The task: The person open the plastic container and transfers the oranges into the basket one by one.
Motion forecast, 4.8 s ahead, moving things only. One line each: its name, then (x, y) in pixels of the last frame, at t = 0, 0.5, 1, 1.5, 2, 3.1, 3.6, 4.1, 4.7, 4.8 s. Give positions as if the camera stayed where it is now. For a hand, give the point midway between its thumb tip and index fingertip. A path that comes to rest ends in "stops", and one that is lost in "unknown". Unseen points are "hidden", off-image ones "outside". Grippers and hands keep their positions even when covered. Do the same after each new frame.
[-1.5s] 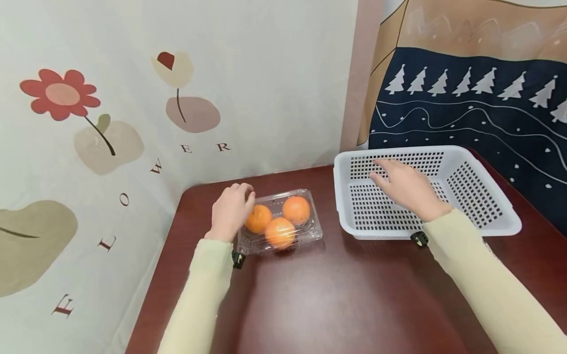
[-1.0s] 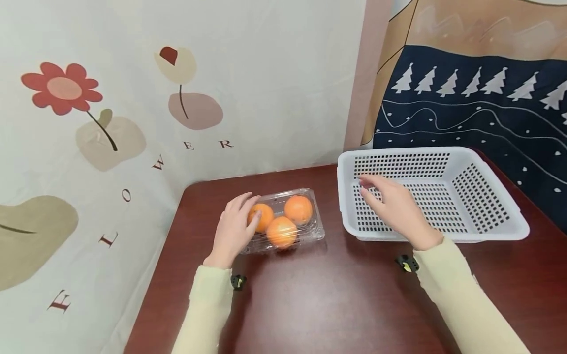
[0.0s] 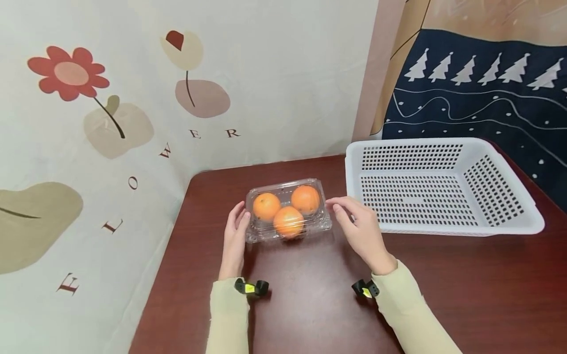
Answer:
left hand: (237, 209) (240, 212) (240, 213) (239, 214) (242, 216) (249, 223) (248, 222) unknown
right hand: (323, 206) (306, 216) stops

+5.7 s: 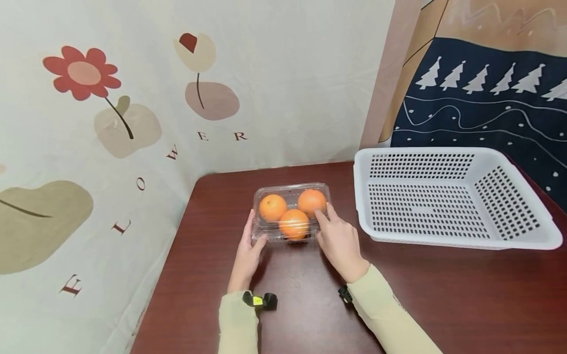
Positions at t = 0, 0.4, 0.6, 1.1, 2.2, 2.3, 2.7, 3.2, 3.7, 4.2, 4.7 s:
right hand: (313, 220) (312, 224) (312, 226) (314, 227) (312, 220) (312, 220) (312, 217) (315, 217) (317, 215) (320, 213) (321, 212)

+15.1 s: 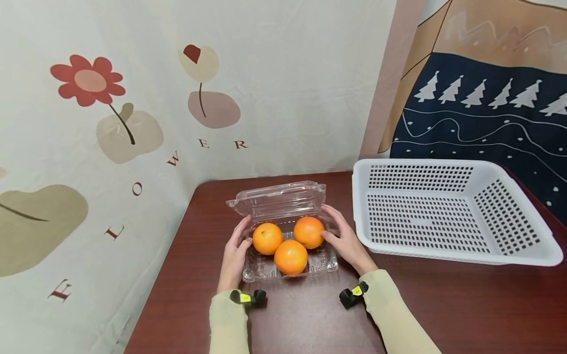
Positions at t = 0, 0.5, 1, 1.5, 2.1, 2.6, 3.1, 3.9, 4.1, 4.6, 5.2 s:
clear plastic clamshell container: (286, 232) (287, 231) (286, 231) (286, 229) (286, 228) (285, 227) (286, 222) stops

